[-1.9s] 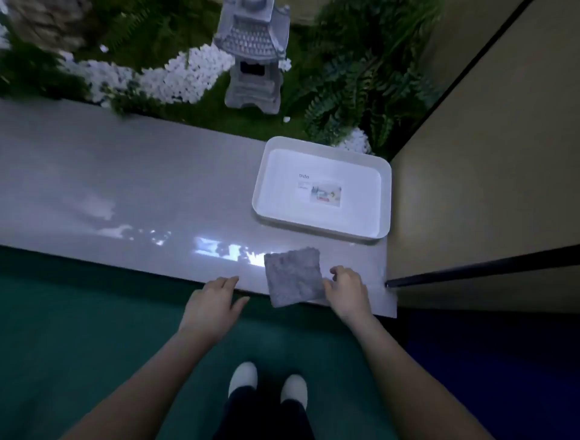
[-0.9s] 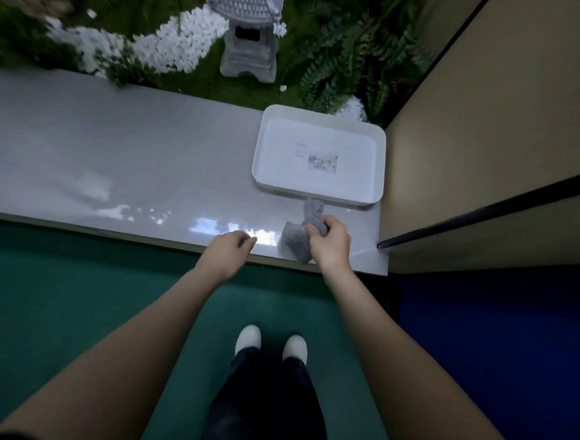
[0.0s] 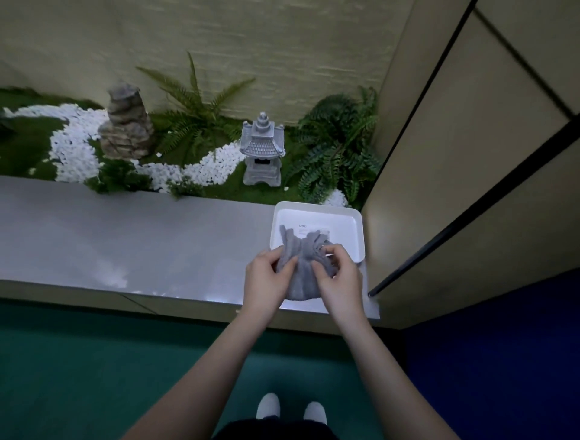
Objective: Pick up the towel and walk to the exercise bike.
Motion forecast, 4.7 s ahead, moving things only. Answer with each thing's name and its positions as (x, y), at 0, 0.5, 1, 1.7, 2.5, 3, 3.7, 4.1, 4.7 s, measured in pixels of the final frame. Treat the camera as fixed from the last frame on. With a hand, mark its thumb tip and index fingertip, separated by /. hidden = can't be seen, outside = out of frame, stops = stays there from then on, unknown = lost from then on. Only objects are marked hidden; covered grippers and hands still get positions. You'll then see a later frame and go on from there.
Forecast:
gray towel: (304, 261) (295, 260) (298, 309) outside hidden hidden hidden hidden hidden
left hand: (293, 258)/(295, 263) (302, 288)/(291, 245) (244, 329)/(230, 308) outside unknown
right hand: (313, 263)/(316, 256) (293, 259)/(301, 265) (301, 284)/(306, 299) outside unknown

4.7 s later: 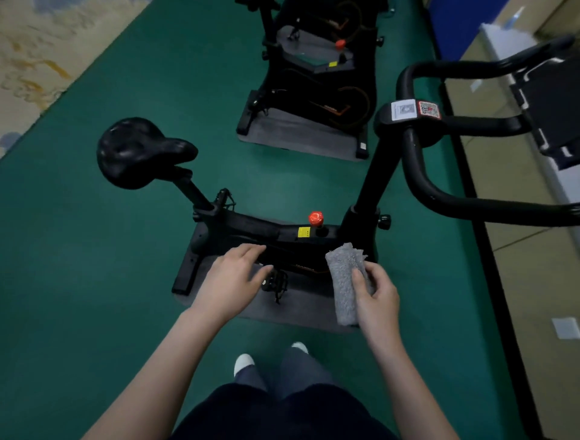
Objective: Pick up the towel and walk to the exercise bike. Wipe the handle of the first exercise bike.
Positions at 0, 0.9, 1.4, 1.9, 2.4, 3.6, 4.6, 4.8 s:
gray towel: (345, 283) (365, 226) (359, 201) (393, 138) (422, 116) (424, 152) (399, 131) (398, 137)
left hand: (270, 263)/(263, 242) (333, 181)/(332, 166) (346, 151)/(355, 141) (371, 105)/(386, 105) (396, 114)/(414, 105) (396, 114)/(415, 107) (393, 112)/(413, 107) (391, 115)/(412, 109)
right hand: (354, 268)/(352, 264) (373, 216)/(373, 213) (370, 195)/(370, 194) (402, 131)/(407, 134) (413, 116)/(431, 113) (434, 137)/(430, 149) (397, 134)/(408, 128) (396, 145)/(408, 137)

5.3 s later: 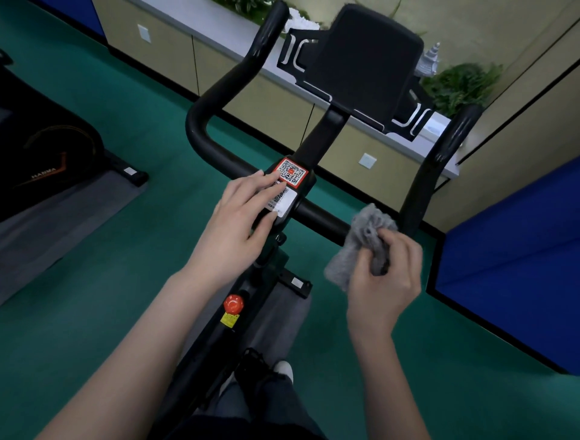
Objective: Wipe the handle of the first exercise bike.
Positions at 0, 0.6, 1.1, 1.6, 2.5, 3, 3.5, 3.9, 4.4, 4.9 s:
gray towel: (362, 243) (383, 243) (392, 240) (386, 232) (380, 279) (296, 263) (339, 277) (387, 282) (427, 239) (431, 222)
left hand: (271, 213)/(282, 185) (274, 214)/(283, 183) (276, 214)/(282, 182) (286, 212)/(284, 182) (339, 236)/(335, 216) (310, 213)/(320, 199) (306, 210)/(313, 201) (364, 246)/(358, 228) (373, 243)/(362, 231) (373, 243)/(364, 231)
right hand: (372, 248)/(377, 231) (397, 238)/(392, 217) (400, 226)/(401, 215) (384, 206)/(378, 200) (397, 265)/(402, 260) (305, 244)/(309, 238) (347, 260)/(347, 250) (401, 270)/(409, 266) (437, 238)/(442, 221) (435, 216)/(431, 199)

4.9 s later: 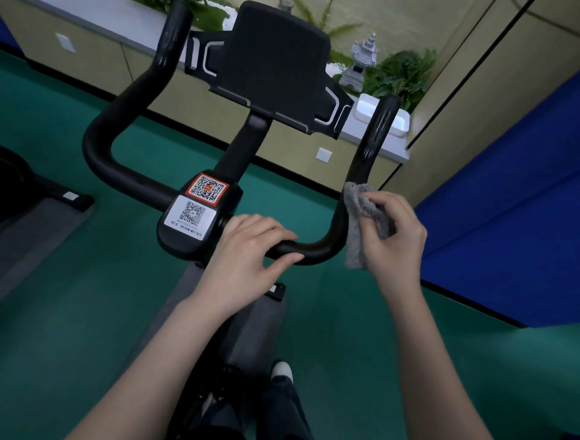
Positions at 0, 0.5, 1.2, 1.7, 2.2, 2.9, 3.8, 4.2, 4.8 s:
gray towel: (361, 222) (330, 235) (342, 216) (358, 223) (377, 218) (351, 238) (370, 223) (367, 188) (341, 193)
left hand: (304, 253)/(296, 241) (312, 252)/(297, 242) (313, 231)/(298, 237) (351, 230)/(332, 224) (359, 237)/(338, 220) (359, 235)/(338, 219) (360, 219)/(339, 206) (356, 214)/(341, 198) (351, 214)/(338, 207)
right hand: (364, 215)/(358, 199) (318, 219)/(302, 214) (337, 202)/(320, 196) (367, 220)/(364, 203) (382, 214)/(396, 201) (354, 229)/(355, 223) (372, 214)/(374, 202) (368, 184)/(364, 168) (327, 190)/(316, 194)

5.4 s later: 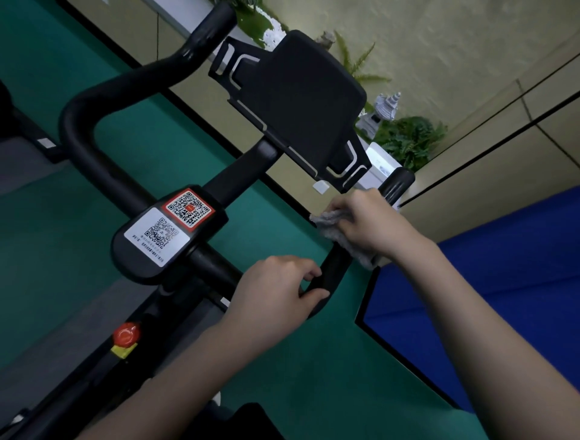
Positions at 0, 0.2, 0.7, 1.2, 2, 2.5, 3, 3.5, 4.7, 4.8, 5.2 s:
gray towel: (341, 236) (339, 240) (360, 237) (373, 244) (341, 265) (351, 257) (333, 287) (376, 237) (377, 197) (365, 207) (415, 181)
left hand: (331, 286)/(322, 269) (332, 283)/(321, 269) (349, 263)/(340, 229) (347, 259)/(351, 228) (344, 261)/(362, 234) (345, 264)/(358, 234) (347, 260)/(350, 230) (362, 262)/(361, 225) (351, 269)/(353, 219) (352, 269)/(354, 220) (362, 254)/(353, 214)
right hand: (340, 222)/(325, 220) (337, 226)/(324, 225) (371, 234)/(363, 218) (375, 252)/(385, 238) (337, 249)/(336, 247) (355, 236)/(352, 228) (332, 262)/(323, 251) (384, 221)/(385, 214) (389, 212)/(383, 197) (376, 220)/(367, 209) (419, 177)/(420, 161)

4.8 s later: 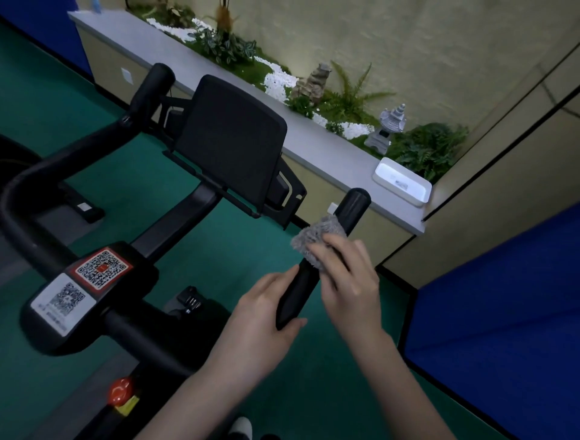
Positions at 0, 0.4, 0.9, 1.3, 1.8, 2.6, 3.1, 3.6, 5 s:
gray towel: (317, 239) (366, 203) (340, 265) (368, 205) (326, 203) (292, 257) (292, 267) (370, 248) (329, 332)
left hand: (306, 314)/(302, 256) (314, 296)/(303, 249) (316, 269)/(320, 239) (317, 268)/(324, 242) (319, 269)/(312, 236) (304, 291)/(300, 269) (298, 300)/(296, 279) (305, 288)/(297, 256) (307, 291)/(309, 258)
right hand: (333, 253)/(318, 241) (370, 198)/(366, 180) (342, 244)/(340, 232) (370, 194)/(367, 183) (334, 196)/(316, 193) (302, 252)/(281, 252) (288, 270)/(280, 259) (367, 233)/(371, 213) (335, 315)/(333, 297)

